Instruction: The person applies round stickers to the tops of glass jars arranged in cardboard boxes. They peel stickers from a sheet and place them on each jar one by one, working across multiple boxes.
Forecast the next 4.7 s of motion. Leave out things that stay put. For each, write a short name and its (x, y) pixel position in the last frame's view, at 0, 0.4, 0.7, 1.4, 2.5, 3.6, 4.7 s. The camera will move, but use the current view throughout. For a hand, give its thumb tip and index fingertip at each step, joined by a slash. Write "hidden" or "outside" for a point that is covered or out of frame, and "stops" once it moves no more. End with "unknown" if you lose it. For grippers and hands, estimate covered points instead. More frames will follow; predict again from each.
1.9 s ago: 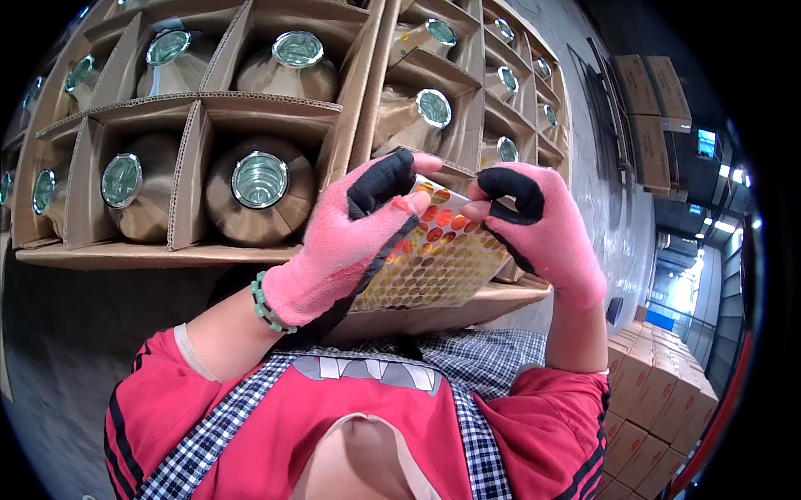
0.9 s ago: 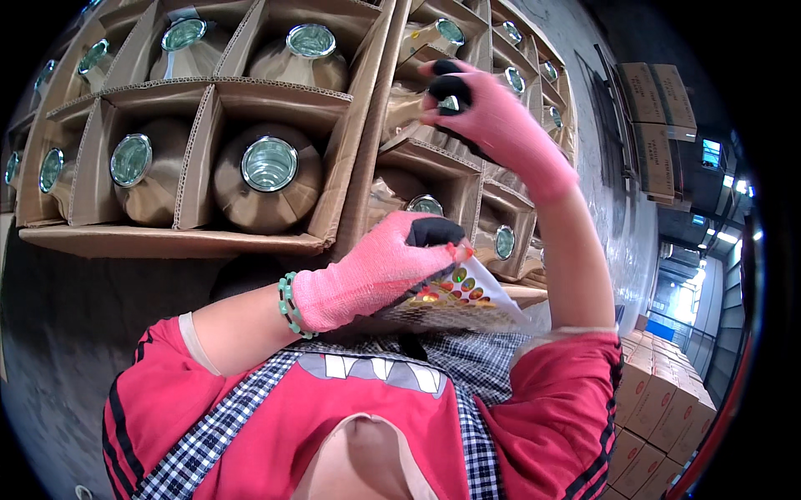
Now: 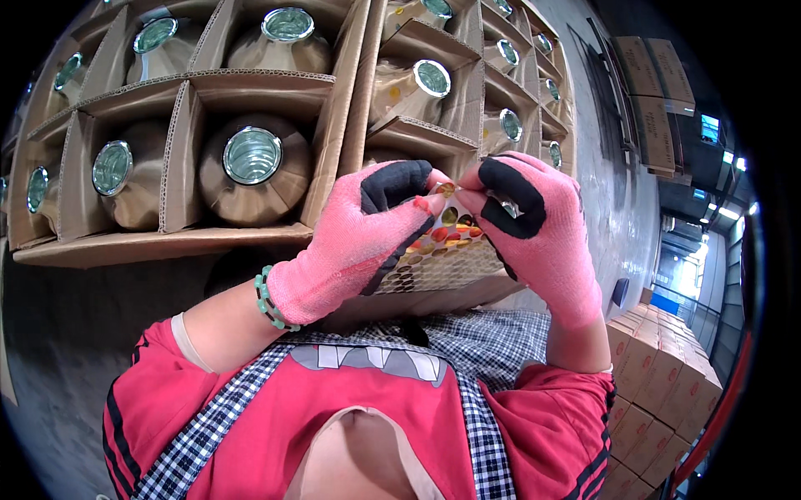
sheet of round gold stickers: (444, 250) (444, 254) (435, 277) (445, 271) (470, 351) (468, 255) (222, 354)
left hand: (442, 199)/(445, 187) (436, 215)/(439, 191) (440, 228)/(454, 216) (445, 219)/(459, 214) (446, 346)/(463, 328) (393, 236)/(379, 209) unknown
right hand: (472, 206)/(476, 187) (471, 212)/(468, 189) (475, 228)/(469, 209) (474, 217)/(476, 199) (402, 203)/(394, 162) (518, 264)/(517, 225) (283, 344)/(264, 286)

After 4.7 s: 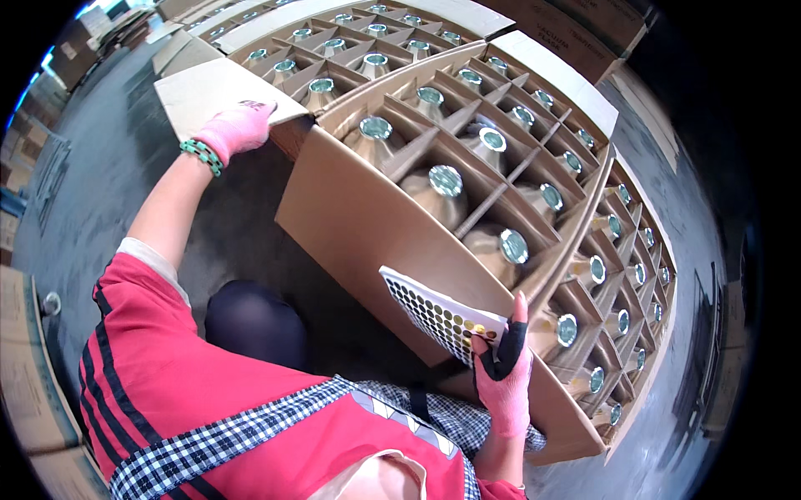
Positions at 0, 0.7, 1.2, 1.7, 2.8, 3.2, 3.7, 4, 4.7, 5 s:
sheet of round gold stickers: (441, 319) (302, 152) (289, 151) (345, 144) (397, 152) (403, 155) (392, 158) (389, 173) stops
cardboard box flap: (223, 97) (261, 95) (262, 96) (273, 104) stops
left hand: (271, 128)/(279, 108) (305, 146)/(303, 113) (297, 144)/(295, 110) (291, 130)/(295, 115) (374, 132)/(382, 120) (381, 133)/(378, 128) (376, 131)/(381, 128) (384, 131)/(392, 124) stops
right hand: (479, 340)/(515, 295) (329, 188)/(329, 133) (319, 186)/(303, 139) (399, 166)/(400, 137) (435, 175)/(458, 160) (435, 183)/(447, 177) (426, 172)/(439, 172) (444, 182)/(454, 170) (460, 178)/(472, 162) (461, 180)/(469, 171)

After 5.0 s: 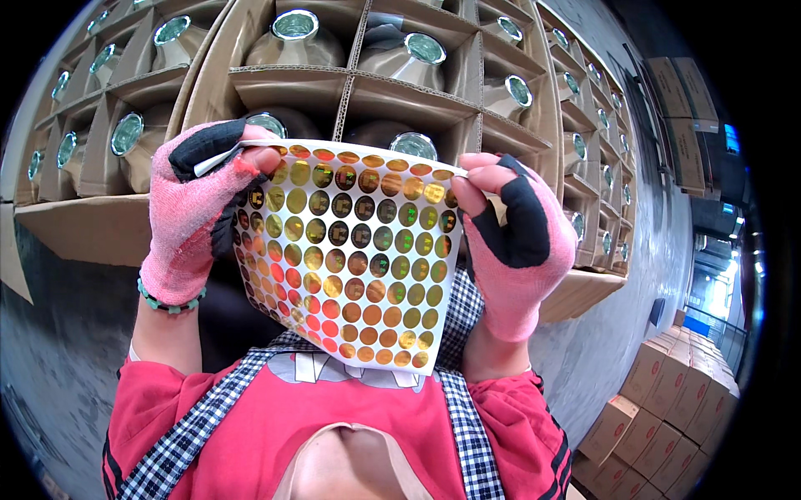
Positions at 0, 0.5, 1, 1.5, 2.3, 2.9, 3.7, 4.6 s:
sheet of round gold stickers: (350, 252) (337, 249) (339, 243) (331, 248) (336, 246) (335, 249) (345, 201) (376, 213)
left hand: (265, 163)/(264, 138) (257, 151)/(258, 133) (269, 156)/(269, 137) (277, 170)/(274, 143) (281, 152)/(281, 141) (290, 156)/(292, 144) (290, 155)/(293, 134) (283, 178)/(287, 179)
right hand: (460, 188)/(478, 180) (495, 219)/(504, 208) (552, 167)/(565, 152) (435, 196)/(445, 179) (510, 109)/(514, 97) (520, 82)/(527, 60) (428, 168)/(445, 152) (450, 183)/(449, 146)

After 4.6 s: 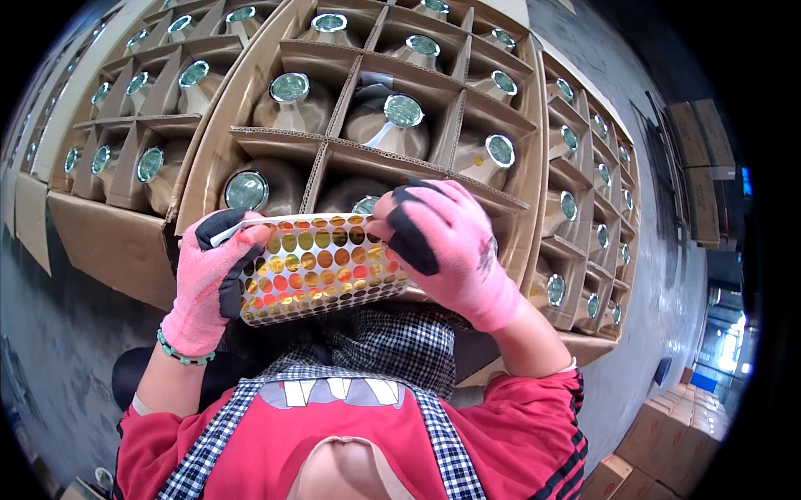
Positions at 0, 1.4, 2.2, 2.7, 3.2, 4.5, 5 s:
sheet of round gold stickers: (323, 266) (345, 245) (330, 250) (332, 258) (350, 262) (333, 247) (326, 249)
left hand: (257, 229)/(264, 228) (286, 224)/(286, 211) (280, 227)/(276, 205) (279, 223)/(276, 208) (282, 242)/(279, 229) (283, 222)/(280, 203) (275, 222)/(276, 205)
right hand: (394, 245)/(387, 215) (493, 72)/(492, 58) (377, 210)/(378, 186) (394, 217)/(378, 195) (499, 36)/(508, 38) (373, 199)/(372, 180) (376, 178)/(364, 158)

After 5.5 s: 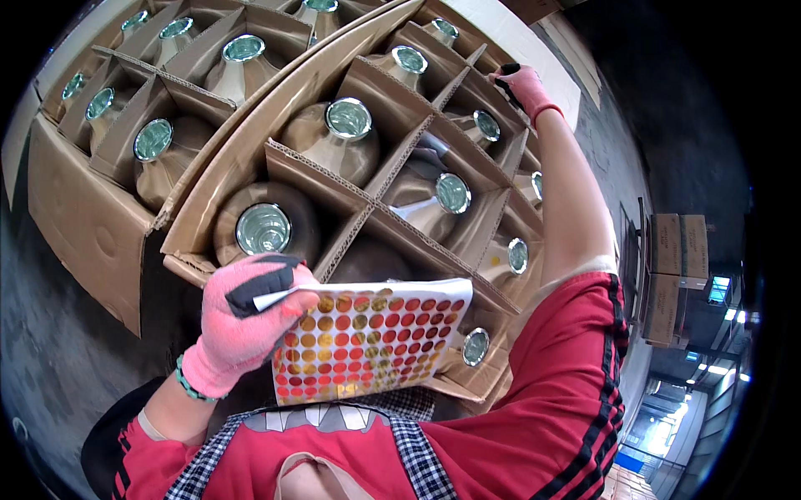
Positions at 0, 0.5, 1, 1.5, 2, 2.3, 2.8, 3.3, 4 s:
sheet of round gold stickers: (365, 340) (365, 334) (357, 331) (354, 337) (351, 336) (352, 339) (367, 333) (368, 331) (345, 383)
left hand: (315, 302)/(312, 291) (317, 311)/(311, 292) (319, 286)/(315, 271) (317, 282)/(319, 261) (313, 286)/(313, 258) (309, 284)/(310, 257) (314, 285)/(310, 261) (317, 280)/(316, 259) (295, 344)/(301, 308)
right hand: (489, 75)/(497, 80) (493, 71)/(502, 64) (416, 282)/(427, 255) (404, 287)/(409, 271) (407, 289)/(399, 262) (398, 294)/(397, 275) (460, 106)/(470, 103) (478, 101)/(487, 90) (399, 374)/(422, 356)

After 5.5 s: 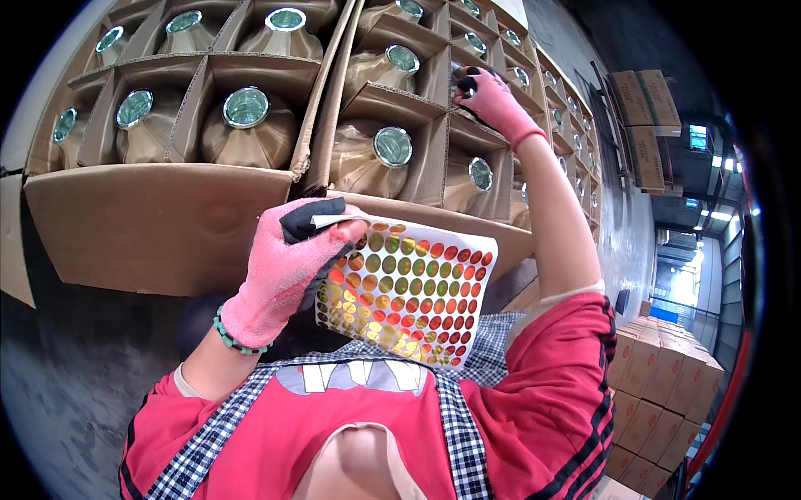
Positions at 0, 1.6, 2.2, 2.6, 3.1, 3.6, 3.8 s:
sheet of round gold stickers: (407, 291) (383, 274) (402, 290) (395, 276) (382, 270) (384, 275) (384, 276)
left hand: (351, 231)/(360, 216) (335, 220)/(339, 206) (363, 240)/(360, 227) (361, 231)/(359, 214) (363, 254)/(362, 240) (355, 244)/(351, 218) (358, 239)/(353, 214)
right hand: (458, 98)/(463, 89) (431, 221)/(435, 195) (463, 185)/(465, 169) (451, 220)/(467, 190) (417, 255)/(424, 235) (412, 253)/(414, 229) (416, 246)/(417, 230)

